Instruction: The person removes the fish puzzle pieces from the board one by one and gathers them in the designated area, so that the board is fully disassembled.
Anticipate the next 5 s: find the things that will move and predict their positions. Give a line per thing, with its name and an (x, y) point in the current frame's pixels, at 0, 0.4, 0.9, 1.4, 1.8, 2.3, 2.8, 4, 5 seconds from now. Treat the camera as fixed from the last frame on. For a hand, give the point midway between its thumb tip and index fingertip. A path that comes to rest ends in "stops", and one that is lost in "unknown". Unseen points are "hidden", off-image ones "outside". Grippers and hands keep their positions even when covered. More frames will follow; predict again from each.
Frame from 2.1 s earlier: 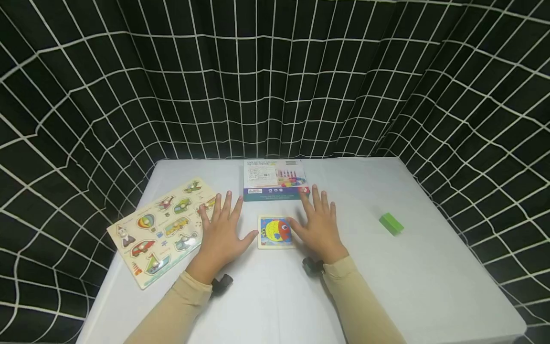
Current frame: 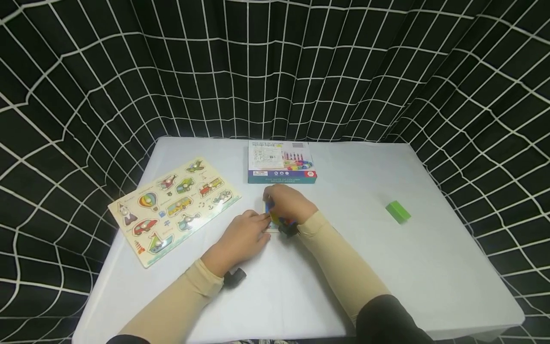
blue corner puzzle piece: (269, 205) (269, 206) (269, 205) (270, 207) (307, 201) (306, 205) hidden hidden (307, 204)
blue and yellow edge puzzle piece: (281, 207) (281, 207) (281, 207) (281, 207) (281, 207) (281, 207) (281, 207) (278, 204) (318, 204)
right hand: (273, 207) (275, 207) (275, 205) (278, 204) (313, 194) (313, 201) (290, 202) (284, 205) (327, 201)

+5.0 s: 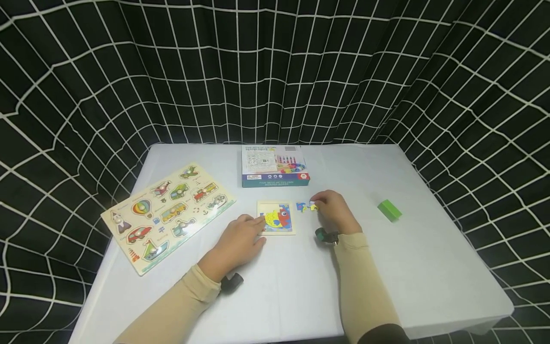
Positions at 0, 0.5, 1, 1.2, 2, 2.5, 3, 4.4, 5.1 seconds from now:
blue and red corner puzzle piece with fish eye: (284, 210) (284, 210) (284, 210) (284, 210) (289, 205) (329, 206) stops
right hand: (320, 202) (307, 200) (287, 213) (287, 213) (298, 202) (335, 203) (333, 203) (272, 215) (277, 212)

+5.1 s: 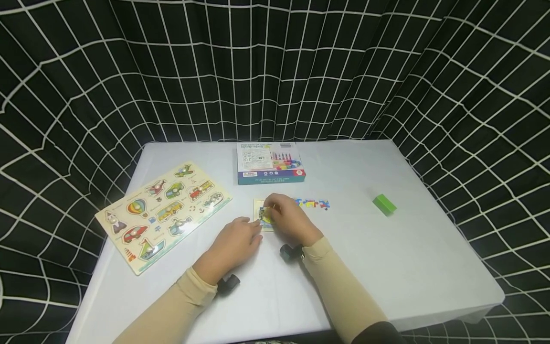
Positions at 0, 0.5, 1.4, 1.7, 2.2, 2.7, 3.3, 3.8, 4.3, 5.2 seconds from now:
fish tail puzzle piece: (264, 211) (300, 214) stops
yellow fish body puzzle piece: (272, 214) (272, 214) (272, 214) (272, 214) (271, 213) (272, 212) (273, 213) (310, 211) (312, 214) hidden
right hand: (273, 208) (310, 209) (309, 214) (295, 209) (277, 212) (278, 211) (281, 210) (321, 207) (324, 213) (283, 213)

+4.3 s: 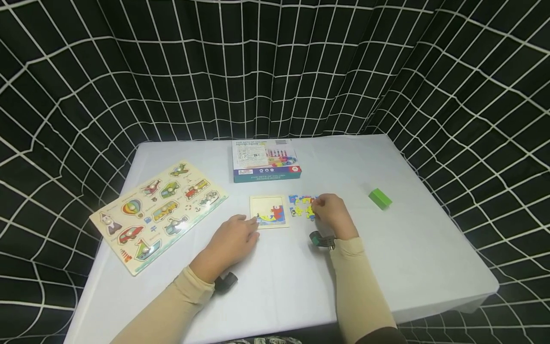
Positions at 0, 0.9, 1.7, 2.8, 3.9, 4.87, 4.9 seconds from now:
red fish mouth puzzle piece: (278, 210) (277, 211) (280, 209) (324, 210) stops
light blue corner puzzle piece: (260, 220) (260, 220) (260, 220) (260, 220) (259, 219) (280, 207) (283, 208)
right hand: (320, 209) (279, 210) (286, 206) (330, 209) (265, 217) (288, 203) (292, 202)

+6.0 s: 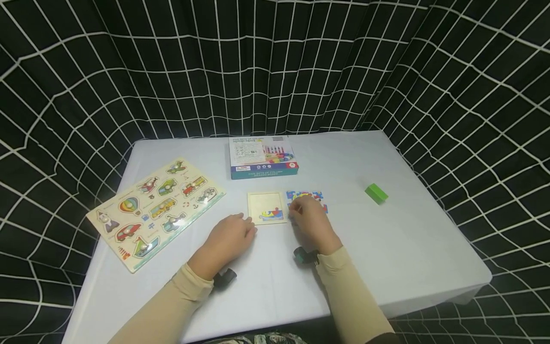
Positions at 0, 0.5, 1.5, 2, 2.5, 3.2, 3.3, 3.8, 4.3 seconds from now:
yellow and blue fish belly puzzle piece: (266, 216) (266, 216) (268, 214) (314, 216) (310, 220) hidden hidden hidden hidden
red and blue corner puzzle piece: (278, 214) (278, 214) (278, 214) (278, 214) (278, 214) (277, 211) (277, 211) (278, 211) (302, 208)
right hand: (295, 213) (272, 215) (278, 212) (323, 210) (320, 219) (283, 211) (280, 214) (281, 216) (302, 205)

